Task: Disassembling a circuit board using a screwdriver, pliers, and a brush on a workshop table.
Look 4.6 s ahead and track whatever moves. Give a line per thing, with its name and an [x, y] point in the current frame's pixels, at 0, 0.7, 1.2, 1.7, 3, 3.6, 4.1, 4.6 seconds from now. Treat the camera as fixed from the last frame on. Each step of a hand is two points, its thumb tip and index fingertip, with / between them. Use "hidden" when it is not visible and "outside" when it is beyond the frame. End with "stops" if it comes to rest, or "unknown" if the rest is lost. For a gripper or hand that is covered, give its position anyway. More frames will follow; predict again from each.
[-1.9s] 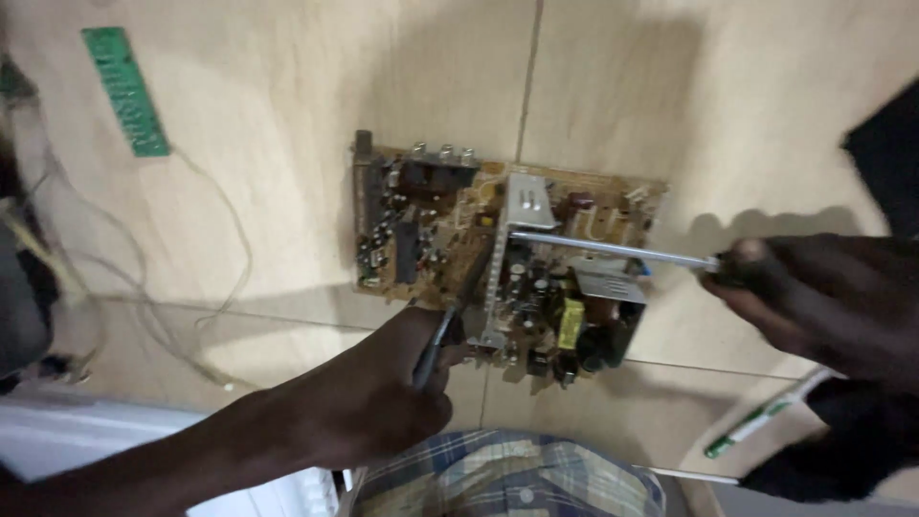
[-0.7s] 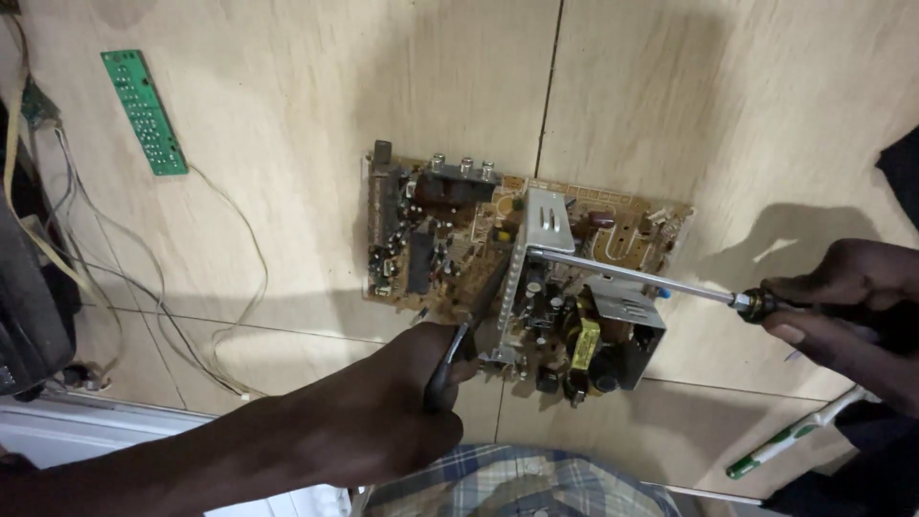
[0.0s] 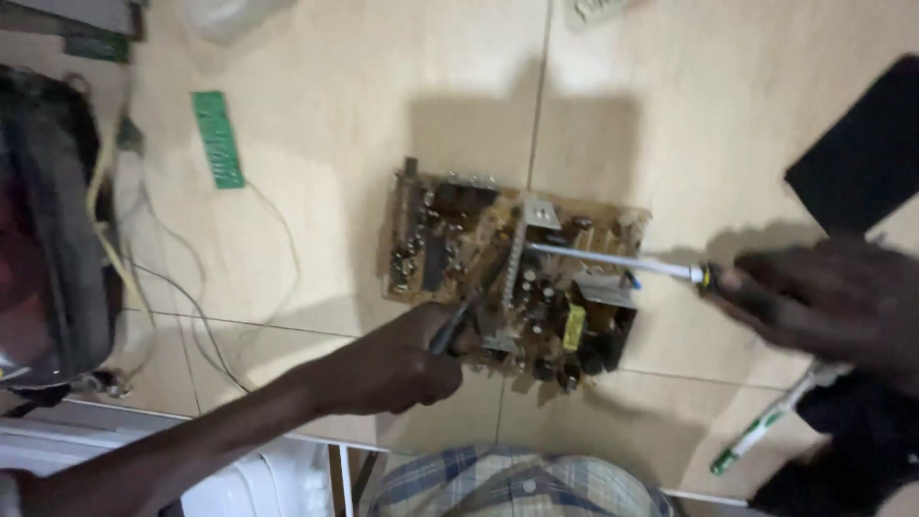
large brown and green circuit board: [514, 276] [497, 279] [497, 279] [491, 275] [462, 316] [500, 282] [514, 270] [510, 292]
black and yellow screwdriver: [668, 269] [665, 348] outside stops
needle-nose pliers: [468, 304] [403, 350] [275, 343] [317, 307] [318, 334] stops
left hand: [447, 384]/[456, 363] [419, 415]/[425, 349] [334, 367]/[307, 340] [383, 314]/[327, 300] [434, 366]/[462, 372] [383, 374]/[378, 309] [396, 294]/[463, 282] [408, 329]/[463, 310]
right hand: [738, 309]/[725, 277] [707, 332]/[739, 316] [635, 341]/[652, 319] [498, 304]/[529, 326] [500, 350]/[514, 368] [647, 414]/[632, 371] [713, 484]/[676, 400] outside/[696, 470]

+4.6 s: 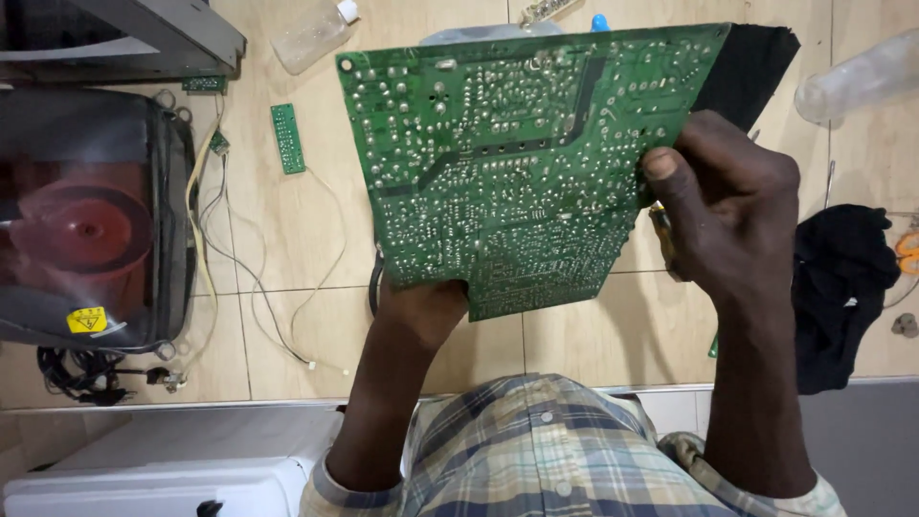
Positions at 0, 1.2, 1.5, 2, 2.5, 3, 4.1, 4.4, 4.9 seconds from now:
large brown and green circuit board: [517, 169] [595, 167] [592, 170] [513, 205] [509, 205] [506, 206] [508, 211] stops
left hand: [446, 236]/[484, 217] [513, 298]/[515, 273] [464, 280]/[460, 266] [499, 239]/[510, 250] [520, 247]/[511, 244] [510, 246]/[508, 245] [507, 246]/[510, 244] [483, 253]/[485, 237] [391, 237]/[396, 220]
right hand: [652, 152]/[640, 170] [836, 171]/[838, 234] [722, 168]/[702, 202] [711, 234]/[704, 215] [627, 235]/[641, 198] [602, 233]/[615, 196] [608, 238]/[619, 203] [685, 238]/[696, 206] [699, 260]/[715, 234]

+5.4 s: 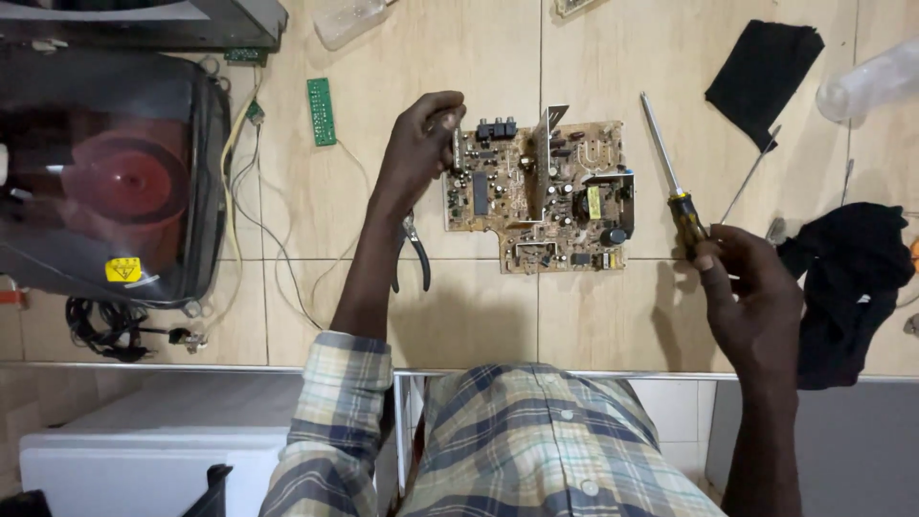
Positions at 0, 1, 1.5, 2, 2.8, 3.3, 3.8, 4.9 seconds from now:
green and white toothbrush: [774, 237] [774, 237] [774, 237] [774, 237] [785, 292] [728, 302] [693, 305] [645, 334]
left hand: [459, 111]/[465, 99] [460, 121]/[469, 114] [458, 121]/[465, 113] [383, 133]/[380, 113] [437, 224]/[438, 212] [533, 243]/[512, 200] [532, 248]/[515, 213] [581, 267]/[579, 258]
right hand: [703, 257]/[712, 234] [638, 230]/[640, 247] [636, 229]/[643, 246] [699, 256]/[697, 253] [745, 305]/[749, 309] [715, 310]/[698, 293] [656, 290]/[652, 274] [649, 297]/[620, 300]

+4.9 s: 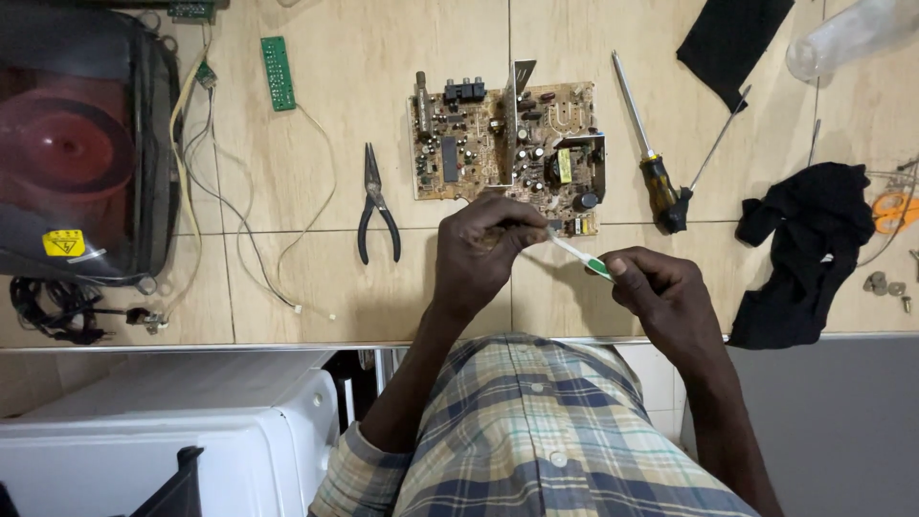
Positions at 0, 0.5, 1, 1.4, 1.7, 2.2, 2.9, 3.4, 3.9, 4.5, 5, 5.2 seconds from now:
green and white toothbrush: [582, 257] [637, 249] [670, 244] [664, 262] [635, 262] [633, 236] [657, 221] [648, 209] [643, 198] [641, 202] [644, 212] [646, 209]
left hand: [549, 230]/[547, 221] [501, 215]/[500, 211] [569, 242]/[556, 204] [585, 235]/[595, 191] [585, 234]/[595, 198] [581, 231]/[586, 189] [551, 230]/[555, 194] [427, 111]/[419, 84] [466, 21]/outside [486, 58]/[522, 45] [504, 80]/[533, 64] [508, 76]/[533, 62]
right hand: [619, 260]/[591, 265] [661, 260]/[637, 258] [674, 265]/[671, 252] [657, 281]/[653, 268] [631, 286]/[628, 271] [645, 256]/[645, 237] [672, 248]/[677, 242] [673, 244]/[676, 245] [672, 235]/[673, 250] stops

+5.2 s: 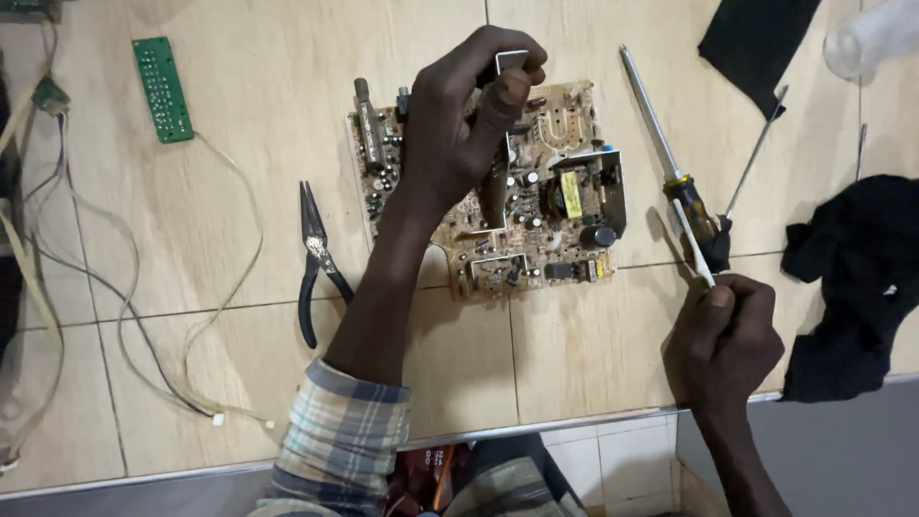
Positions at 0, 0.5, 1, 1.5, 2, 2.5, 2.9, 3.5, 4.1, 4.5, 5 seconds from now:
green and white toothbrush: [699, 258] [700, 268] [689, 274] [673, 278] [621, 297] [606, 298] [630, 334] stops
small black cloth: [755, 46] [755, 46] [755, 46] [755, 46] [755, 46] [755, 46] [755, 46] [793, 16] [789, 223] [599, 249] [546, 284]
thin metal tweezers: [755, 151] [755, 151] [755, 151] [755, 151] [755, 151] [755, 151] [755, 151] [723, 155] [701, 158] stops
right hand: [726, 286]/[718, 290] [729, 290]/[720, 295] [714, 292]/[713, 298] [691, 294]/[700, 289] [642, 337]/[657, 318] [638, 345]/[641, 323] [724, 304]/[723, 289] outside [829, 232]/[823, 219] [648, 292]/[671, 283] [723, 167]/[725, 154]

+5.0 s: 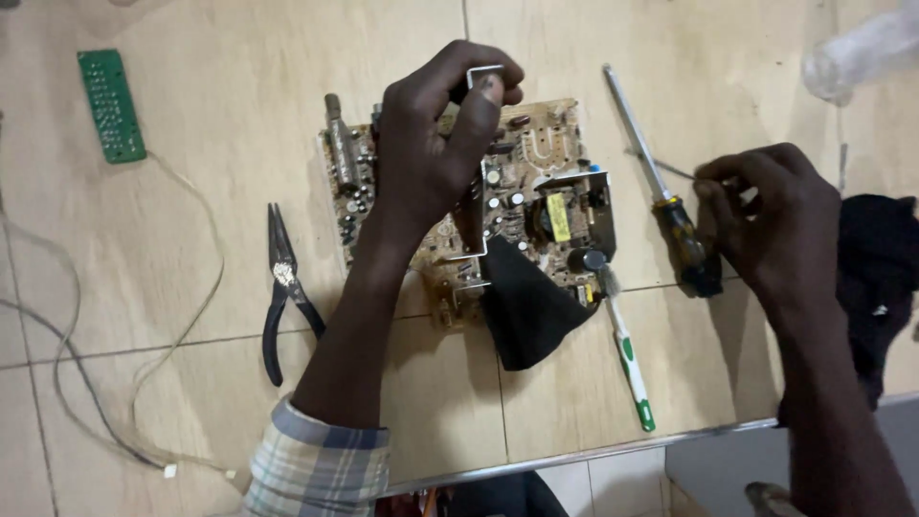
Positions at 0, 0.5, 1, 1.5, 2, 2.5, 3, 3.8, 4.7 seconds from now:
large brown and green circuit board: [464, 213] [466, 222] [469, 227] [477, 226] [477, 226] [470, 229] [475, 227] [480, 219] [485, 214]
small black cloth: [528, 309] [528, 309] [528, 309] [526, 315] [528, 316] [530, 322] [532, 311] [549, 293] [563, 277]
thin metal tweezers: [685, 174] [676, 189] [621, 223] [537, 274] [540, 268] [550, 274] [571, 282] [597, 286] [617, 267]
left hand: [492, 81]/[517, 80] [484, 91]/[509, 85] [490, 91]/[513, 85] [492, 100]/[518, 92] [489, 104]/[515, 90] [486, 109]/[513, 93] [494, 104]/[518, 94] [493, 96]/[513, 77] [496, 88]/[517, 81]
right hand: [703, 184]/[705, 171] [699, 211]/[708, 198] unknown

